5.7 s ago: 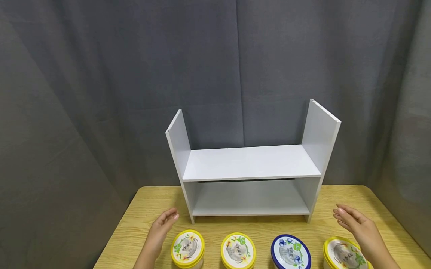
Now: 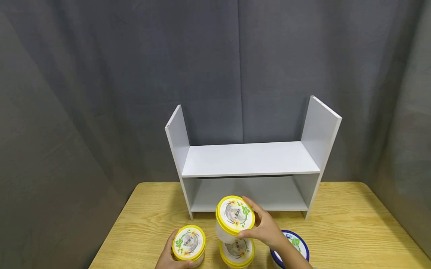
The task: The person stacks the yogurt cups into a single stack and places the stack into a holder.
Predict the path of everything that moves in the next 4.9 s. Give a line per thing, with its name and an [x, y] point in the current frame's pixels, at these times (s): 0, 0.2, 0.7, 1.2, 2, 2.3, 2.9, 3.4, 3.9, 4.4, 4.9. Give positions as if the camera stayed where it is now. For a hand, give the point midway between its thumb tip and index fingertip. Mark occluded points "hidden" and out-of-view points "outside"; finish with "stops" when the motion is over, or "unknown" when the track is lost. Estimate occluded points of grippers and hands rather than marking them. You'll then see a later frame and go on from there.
yogurt cup with yellow lid: [235, 219] [227, 220] [211, 223] [199, 228] [187, 232] stops
right hand: [240, 209] [233, 209] [218, 212] [205, 216] [193, 220] [191, 220] [191, 219] [192, 218] [204, 214] [217, 214] [236, 215]

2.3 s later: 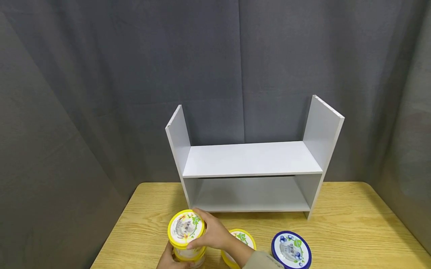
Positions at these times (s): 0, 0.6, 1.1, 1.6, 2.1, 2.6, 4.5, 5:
right hand: [192, 220] [192, 220] [193, 219] [205, 215] [218, 215] [237, 215] [292, 230] [293, 239]

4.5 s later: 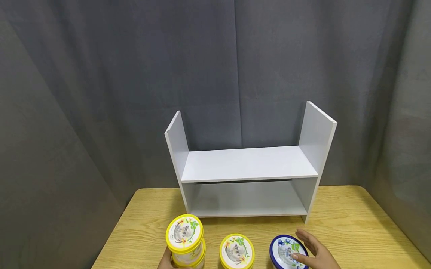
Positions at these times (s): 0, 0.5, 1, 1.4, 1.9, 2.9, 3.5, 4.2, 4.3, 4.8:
yogurt cup with blue lid: [288, 254] [288, 254] [289, 254] [290, 254] [287, 254] [273, 238] [254, 227] [228, 215] [225, 213] [208, 209]
right hand: [290, 234] [291, 243] [292, 246] [292, 245] [291, 244] [276, 228] [261, 217] [236, 207] [233, 205] [216, 200]

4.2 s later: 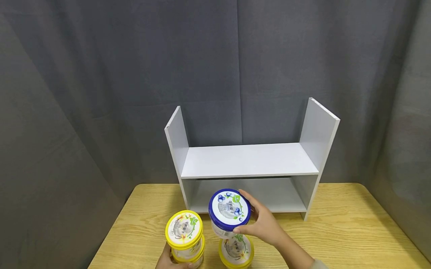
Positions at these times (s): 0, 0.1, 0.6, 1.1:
yogurt cup with blue lid: [229, 213] [226, 211] [208, 207] [197, 208]
right hand: [236, 204] [233, 202] [216, 197] [206, 196]

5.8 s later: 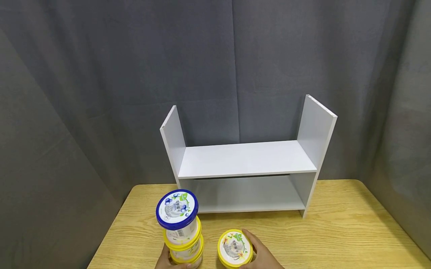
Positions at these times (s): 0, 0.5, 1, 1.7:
yogurt cup with yellow lid: [235, 250] [234, 247] [235, 234] [230, 208]
right hand: [239, 238] [240, 236] [240, 224] [237, 199]

